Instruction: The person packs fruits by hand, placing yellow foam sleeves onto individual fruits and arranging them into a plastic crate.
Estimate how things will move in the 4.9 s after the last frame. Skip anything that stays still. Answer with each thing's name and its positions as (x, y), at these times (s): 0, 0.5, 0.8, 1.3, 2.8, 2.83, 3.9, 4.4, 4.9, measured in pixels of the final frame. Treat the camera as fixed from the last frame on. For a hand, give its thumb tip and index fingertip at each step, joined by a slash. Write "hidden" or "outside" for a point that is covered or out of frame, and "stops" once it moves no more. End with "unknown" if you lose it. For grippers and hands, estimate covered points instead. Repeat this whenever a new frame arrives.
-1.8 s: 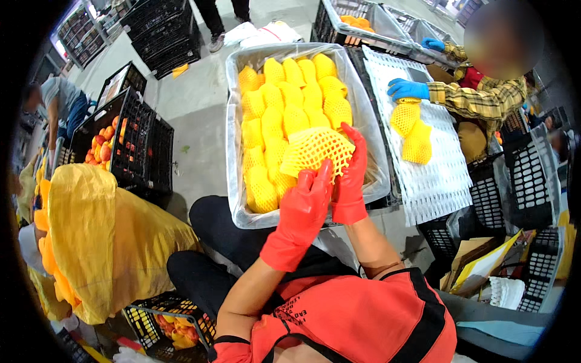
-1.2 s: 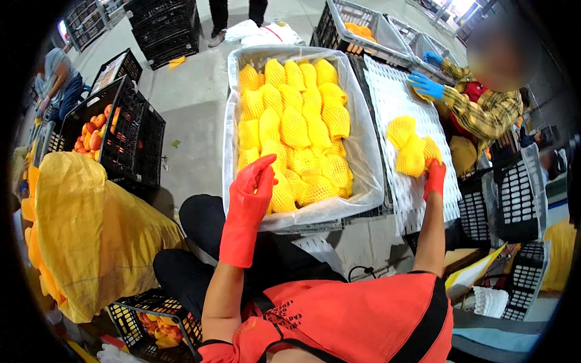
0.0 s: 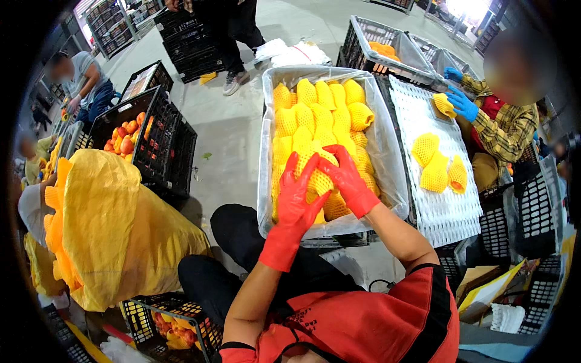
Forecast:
fruit in yellow foam sleeve: (318, 170) (304, 159) (318, 157) (313, 174) (332, 193) (332, 193) (444, 147) stops
fruit in yellow foam sleeve: (347, 150) (347, 150) (347, 150) (347, 150) (347, 150) (347, 150) (347, 150) (351, 152) (316, 173)
left hand: (329, 193)/(320, 159) (306, 181)/(296, 169) (305, 184)/(303, 170) (285, 169)/(289, 163) (303, 200)/(307, 176) (303, 198)/(307, 176) (313, 208)/(313, 194) (316, 210)/(316, 196) (320, 197)/(309, 167)
right hand: (319, 162)/(326, 151) (305, 182)/(322, 140) (326, 167)/(336, 139) (329, 168)/(324, 149) (313, 217)/(309, 195) (314, 217)/(310, 194) (453, 139)/(457, 125) (347, 158)/(345, 139) (325, 178)/(326, 150)

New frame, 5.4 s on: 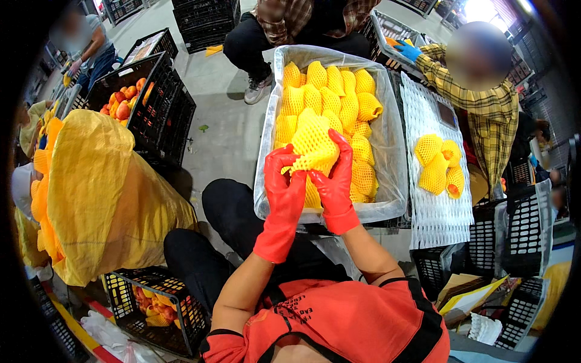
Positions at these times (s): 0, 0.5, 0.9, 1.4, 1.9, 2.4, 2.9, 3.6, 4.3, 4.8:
fruit in yellow foam sleeve: (313, 148) (311, 162) (317, 171) (326, 160) (340, 164) (395, 139) (426, 124) stops
fruit in yellow foam sleeve: (330, 127) (330, 127) (330, 127) (330, 127) (330, 127) (330, 127) (331, 127) (317, 134) (330, 133) (316, 151)
left hand: (301, 171)/(298, 159) (286, 158)/(289, 150) (291, 154)/(296, 145) (317, 190)/(316, 171) (324, 186)/(324, 151) (276, 164)/(273, 148) (277, 159)/(275, 145) (302, 156)/(297, 127) (311, 162)/(312, 125) (291, 149)/(295, 137)
right hand: (308, 169)/(333, 133) (334, 156)/(327, 137) (338, 158)/(312, 149) (345, 162)/(342, 140) (354, 156)/(351, 138) (412, 106)/(416, 92) (322, 126)/(338, 112) (308, 144)/(317, 115) (334, 145)/(343, 113) (334, 142)/(325, 126)

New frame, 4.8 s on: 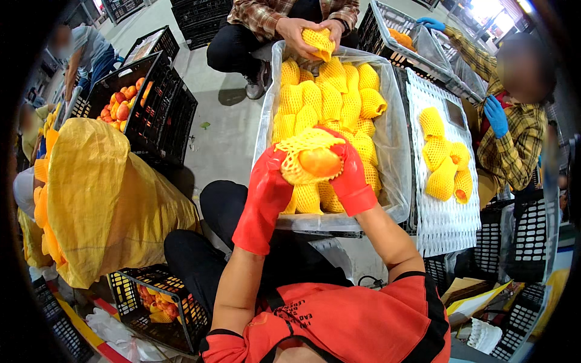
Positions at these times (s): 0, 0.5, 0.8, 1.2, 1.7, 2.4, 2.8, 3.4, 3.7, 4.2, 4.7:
fruit in yellow foam sleeve: (312, 157) (320, 172) (312, 174) (324, 179) (462, 153) (459, 156) stops
fruit in yellow foam sleeve: (308, 190) (308, 190) (308, 190) (308, 190) (308, 190) (308, 190) (312, 173) (306, 132) (320, 133) (316, 149) (316, 151)
left hand: (287, 154)/(292, 140) (302, 164)/(298, 148) (289, 175)/(288, 159) (312, 213)/(329, 195) (281, 174)/(285, 163) (278, 171)/(281, 161) (278, 173)/(283, 164) (321, 158)/(294, 121) (309, 153)/(308, 125) (282, 147)/(285, 136) (291, 136)/(295, 135)
right hand: (334, 145)/(325, 127) (314, 186)/(310, 160) (333, 177)/(342, 142) (365, 176)/(340, 147) (461, 154)/(472, 146) (300, 153)/(317, 134) (323, 176)/(315, 150) (329, 137)/(320, 122) (312, 159)/(331, 114) (338, 144)/(326, 124) (340, 149)/(323, 131)

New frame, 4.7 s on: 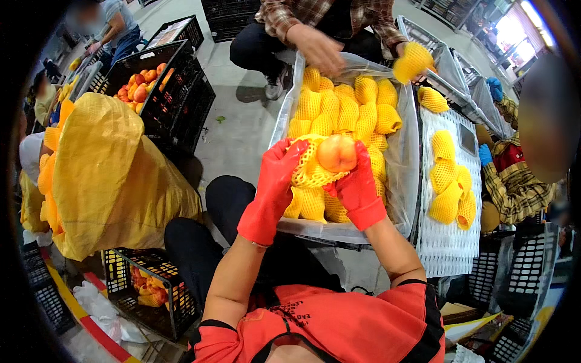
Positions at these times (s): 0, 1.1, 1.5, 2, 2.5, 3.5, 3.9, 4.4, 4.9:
fruit in yellow foam sleeve: (325, 160) (451, 181) (446, 198) hidden hidden (469, 183) (469, 183) hidden hidden
fruit in yellow foam sleeve: (312, 203) (312, 203) (316, 202) (320, 200) (324, 198) (322, 148) (324, 166) (326, 171) (317, 165)
left hand: (302, 142)/(306, 141) (395, 265)/(411, 261) (347, 211)/(358, 199) (313, 179)/(313, 161) (320, 182)/(322, 167) (308, 170)/(313, 145) (305, 160)/(307, 146) (300, 151)/(305, 146) (318, 154)/(316, 144)
right hand: (348, 160)/(334, 141) (459, 191)/(465, 180) (459, 176)/(464, 170) (308, 194)/(304, 171) (331, 206)/(322, 176) (315, 175)/(339, 128) (340, 160)/(328, 141) (329, 177)/(330, 152) (345, 155)/(330, 144)

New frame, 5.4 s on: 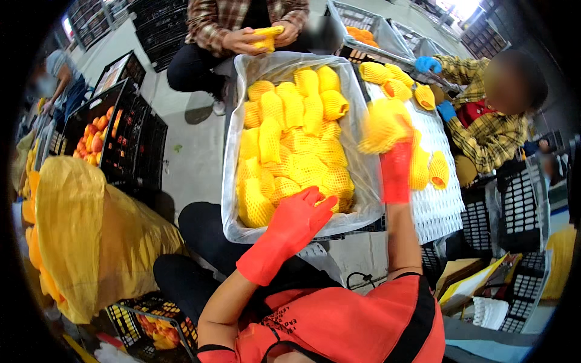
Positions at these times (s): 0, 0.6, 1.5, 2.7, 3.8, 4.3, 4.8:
fruit in yellow foam sleeve: (385, 126) (432, 146) (432, 146) (432, 146) (432, 146) (432, 146) hidden
fruit in yellow foam sleeve: (257, 204) (257, 204) (251, 167) (273, 185) (278, 194) (406, 161) (409, 112)
left hand: (323, 211)/(333, 191) (219, 189)/(217, 175) (253, 197)/(240, 168) (231, 181)/(250, 165) (258, 193)/(257, 182) (310, 223)/(318, 213) (282, 203)/(284, 191)
right hand: (395, 133)/(396, 117) (309, 175)/(295, 163) (259, 197)/(259, 142) (260, 208)/(262, 177) (304, 202)/(291, 166) (408, 153)/(417, 143) (414, 106)/(418, 100)

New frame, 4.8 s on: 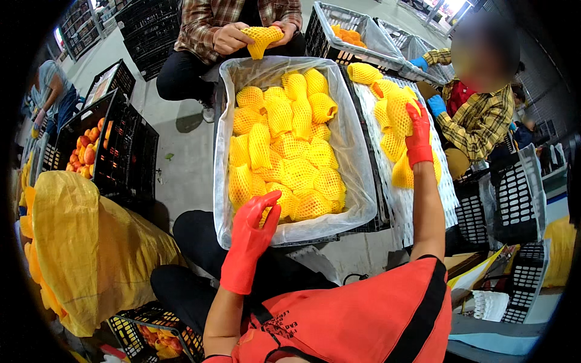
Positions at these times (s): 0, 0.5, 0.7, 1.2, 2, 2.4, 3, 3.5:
fruit in yellow foam sleeve: (241, 185) (241, 185) (242, 178) (243, 193) (253, 185) (256, 201) (283, 197) (428, 136)
left hand: (277, 207)/(279, 196) (230, 199)/(223, 184) (236, 199)/(234, 186) (248, 199)/(232, 181) (241, 185)/(238, 166) (246, 200)/(237, 175) (294, 216)/(302, 195) (284, 221)/(290, 208)
right hand: (407, 105)/(410, 98) (340, 128)/(338, 111) (254, 189)/(238, 183) (256, 179)/(254, 159) (266, 171)/(261, 152) (266, 202)/(260, 171) (311, 173)/(293, 160) (434, 140)/(443, 135)

